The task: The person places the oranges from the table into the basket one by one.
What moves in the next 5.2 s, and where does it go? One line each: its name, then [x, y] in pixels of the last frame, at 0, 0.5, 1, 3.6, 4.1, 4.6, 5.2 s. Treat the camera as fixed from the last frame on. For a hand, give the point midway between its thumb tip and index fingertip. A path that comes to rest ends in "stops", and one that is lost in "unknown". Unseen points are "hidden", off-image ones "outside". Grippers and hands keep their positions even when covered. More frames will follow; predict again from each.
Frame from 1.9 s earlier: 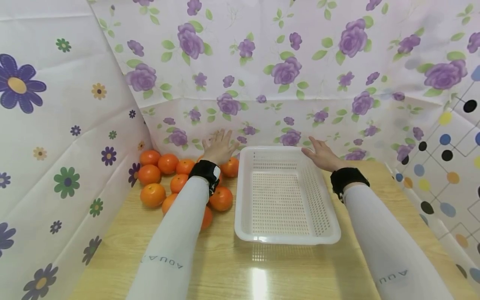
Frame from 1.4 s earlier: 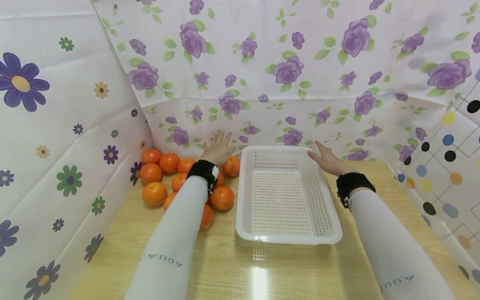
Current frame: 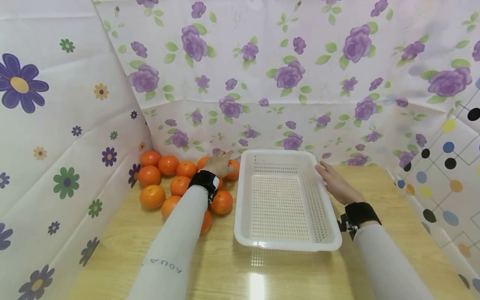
orange: [232, 171] [232, 171] [234, 171] hidden hidden [230, 156] [245, 144]
left hand: [232, 159] [234, 161] [216, 183] unknown

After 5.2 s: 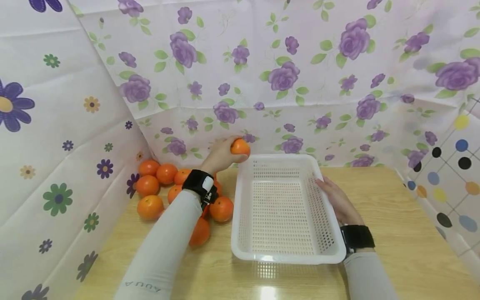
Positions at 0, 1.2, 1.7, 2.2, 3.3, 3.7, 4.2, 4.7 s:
orange: [240, 150] [283, 160] [292, 168] [295, 173] [294, 181] stops
left hand: [242, 145] [285, 157] [293, 164] [296, 171] [294, 180] [295, 179] [295, 165] [291, 153]

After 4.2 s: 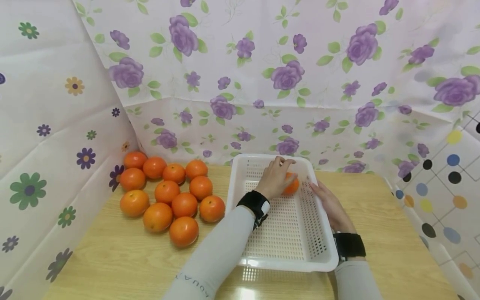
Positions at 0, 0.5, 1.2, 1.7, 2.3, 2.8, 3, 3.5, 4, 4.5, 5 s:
left hand: [291, 168] [289, 155] [278, 137] [258, 126] [233, 132] [222, 152] [220, 160] [218, 175] unknown

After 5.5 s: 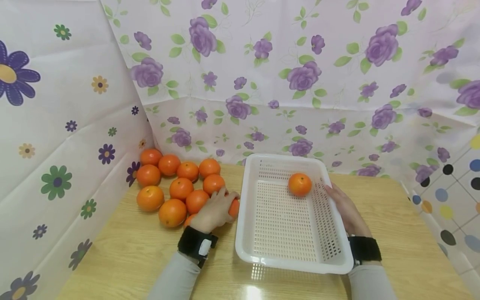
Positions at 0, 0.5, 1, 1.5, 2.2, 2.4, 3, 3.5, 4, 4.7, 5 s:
orange: [229, 208] [225, 201] [226, 192] [227, 188] [228, 182] [230, 182] [239, 178] [242, 175] [256, 163] [271, 155] [274, 152]
left hand: [234, 206] [231, 199] [233, 189] [233, 185] [233, 178] [235, 177] [244, 174] [247, 171] [259, 159] [274, 155] [278, 153]

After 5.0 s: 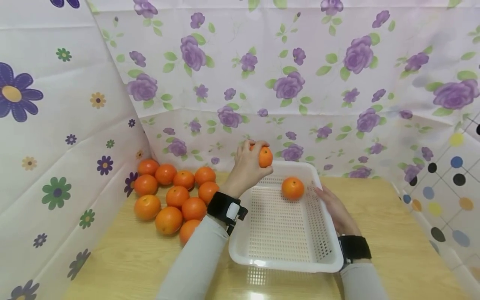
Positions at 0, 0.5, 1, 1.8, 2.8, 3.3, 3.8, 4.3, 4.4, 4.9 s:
orange: [262, 157] [274, 160] [274, 172] [270, 184] stops
left hand: [267, 157] [278, 159] [279, 172] [275, 184] [277, 185] [277, 185] [276, 185] [278, 184] [279, 183] [280, 171]

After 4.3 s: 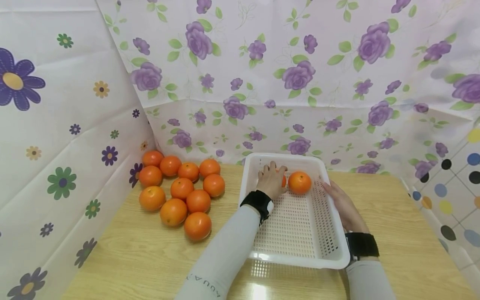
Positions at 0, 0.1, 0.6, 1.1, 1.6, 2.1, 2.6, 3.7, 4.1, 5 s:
left hand: [284, 178] [284, 177] [286, 166] [288, 163] [288, 156] [280, 143] [254, 134] [226, 158] [223, 167] [224, 183]

